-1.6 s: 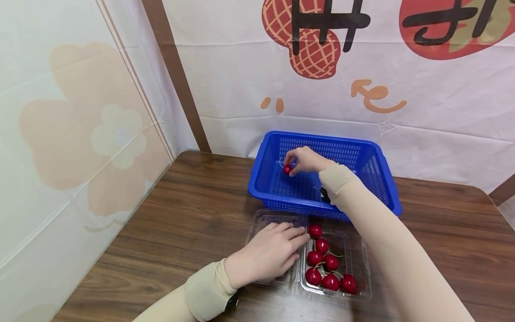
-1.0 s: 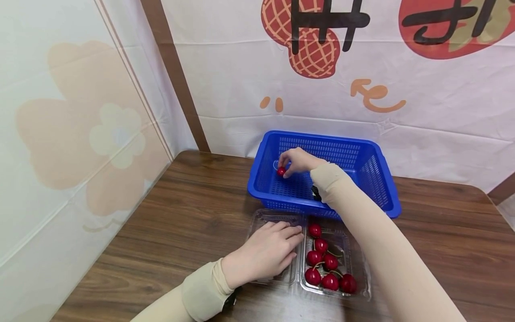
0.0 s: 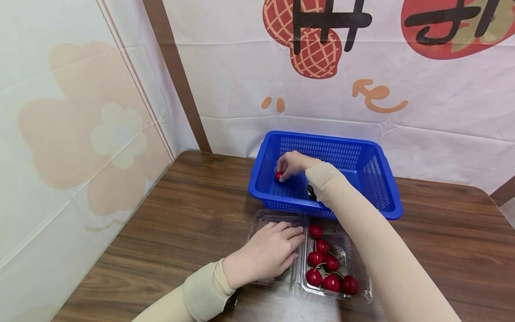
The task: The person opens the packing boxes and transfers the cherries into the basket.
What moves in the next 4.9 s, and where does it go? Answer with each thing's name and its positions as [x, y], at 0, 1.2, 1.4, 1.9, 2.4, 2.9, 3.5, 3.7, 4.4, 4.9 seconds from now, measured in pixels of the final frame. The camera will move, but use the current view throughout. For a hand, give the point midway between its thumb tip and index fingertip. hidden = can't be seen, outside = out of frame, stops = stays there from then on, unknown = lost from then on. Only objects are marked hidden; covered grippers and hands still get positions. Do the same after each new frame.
right hand: [269, 176] [271, 173] [273, 169] [293, 160] [304, 159] [318, 160] [330, 170] [330, 176] [330, 203] [329, 233]

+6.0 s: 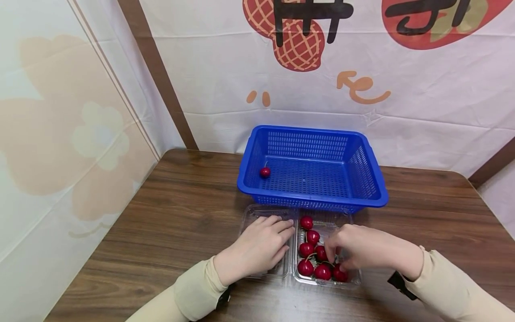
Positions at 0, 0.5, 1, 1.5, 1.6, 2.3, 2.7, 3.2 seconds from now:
red cherry: [340, 273] [339, 273] [336, 268] [334, 266] [333, 267] [331, 264] [332, 261] [336, 253]

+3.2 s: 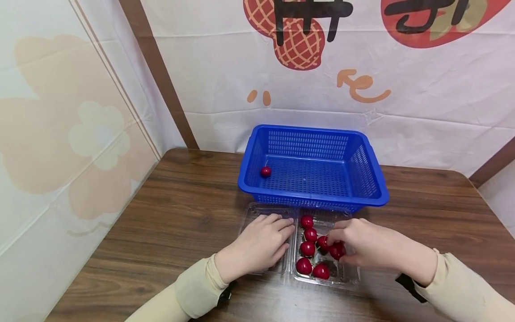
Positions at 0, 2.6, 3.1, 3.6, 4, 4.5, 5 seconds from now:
red cherry: [337, 250] [331, 176] [325, 165] [325, 159] [320, 157] [309, 157] [300, 158]
right hand: [324, 253] [316, 179] [313, 169] [313, 162] [307, 158] [296, 159] [287, 160]

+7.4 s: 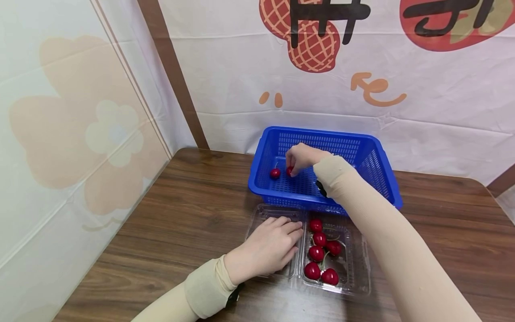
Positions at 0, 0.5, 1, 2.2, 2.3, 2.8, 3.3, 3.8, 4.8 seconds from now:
right hand: [280, 171] [277, 173] [275, 174] [273, 174] [273, 174] [276, 171] [284, 167] [292, 162] [305, 164]

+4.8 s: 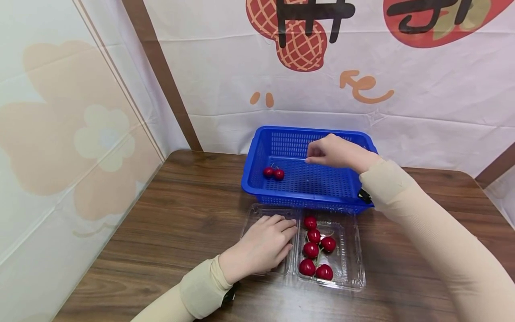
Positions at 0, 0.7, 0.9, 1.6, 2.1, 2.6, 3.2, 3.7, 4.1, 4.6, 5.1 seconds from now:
right hand: [297, 163] [306, 175] [306, 181] [313, 200] [316, 215] [315, 232] [315, 264] [315, 272] stops

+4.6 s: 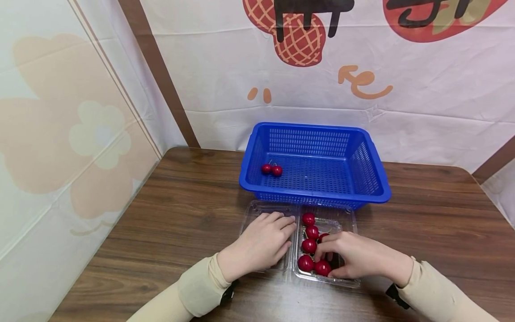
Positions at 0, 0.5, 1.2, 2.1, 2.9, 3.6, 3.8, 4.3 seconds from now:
red cherry: [323, 268] [323, 267] [322, 265] [324, 262] [327, 252] [335, 235] [335, 230] [336, 214]
right hand: [313, 269] [313, 267] [313, 266] [313, 263] [317, 253] [324, 235] [325, 231] [325, 215]

